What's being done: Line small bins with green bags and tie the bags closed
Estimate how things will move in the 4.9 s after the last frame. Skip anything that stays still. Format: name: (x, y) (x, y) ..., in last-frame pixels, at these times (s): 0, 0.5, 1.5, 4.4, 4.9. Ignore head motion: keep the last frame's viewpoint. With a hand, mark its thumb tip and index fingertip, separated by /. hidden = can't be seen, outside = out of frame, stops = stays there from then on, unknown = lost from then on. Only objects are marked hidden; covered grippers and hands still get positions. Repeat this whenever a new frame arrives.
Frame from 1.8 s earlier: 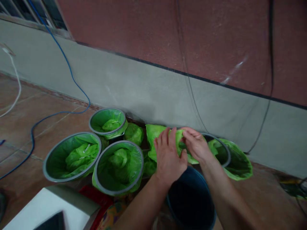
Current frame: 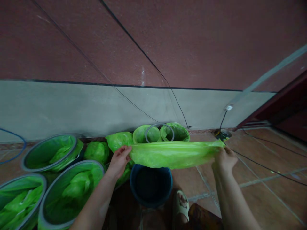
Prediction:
green plastic bag: (173, 155) (168, 176) (159, 187) (148, 194) (150, 189)
right hand: (217, 144)/(221, 144) (154, 167)/(151, 162) (171, 154)/(168, 147) (170, 170)/(169, 168) (166, 158)/(166, 158)

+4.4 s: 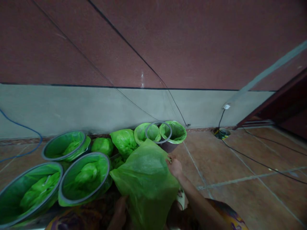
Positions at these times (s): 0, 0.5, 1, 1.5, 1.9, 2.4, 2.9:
green plastic bag: (146, 181) (148, 177) (148, 176) (170, 183) (179, 186) (165, 186) (154, 180)
right hand: (166, 161)/(165, 160) (163, 152)/(163, 152) (184, 150)/(181, 145) (204, 151)/(200, 146) (216, 149)/(213, 145) (210, 157)/(206, 150) (197, 163)/(193, 154)

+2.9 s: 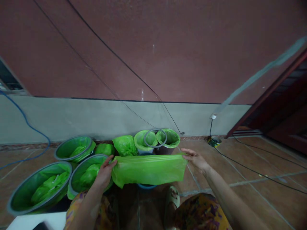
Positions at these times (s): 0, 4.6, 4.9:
left hand: (119, 160)/(115, 154) (115, 164)/(115, 165) (114, 165)/(113, 160)
right hand: (182, 156)/(181, 150) (185, 159)/(187, 159) (184, 160)/(183, 157)

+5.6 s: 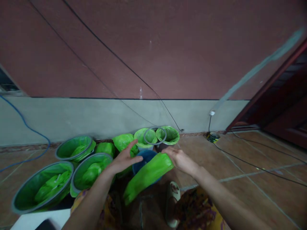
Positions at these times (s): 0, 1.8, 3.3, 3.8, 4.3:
green plastic bag: (149, 175) (142, 186) (152, 165) (152, 166) (153, 169)
left hand: (141, 159)/(138, 142) (141, 172)/(147, 185) (141, 156)/(140, 147) (145, 162)/(145, 161) (132, 164)/(134, 165)
right hand: (167, 157)/(160, 157) (144, 185)/(144, 188) (153, 162)/(153, 164) (149, 166)/(148, 167) (169, 160)/(168, 157)

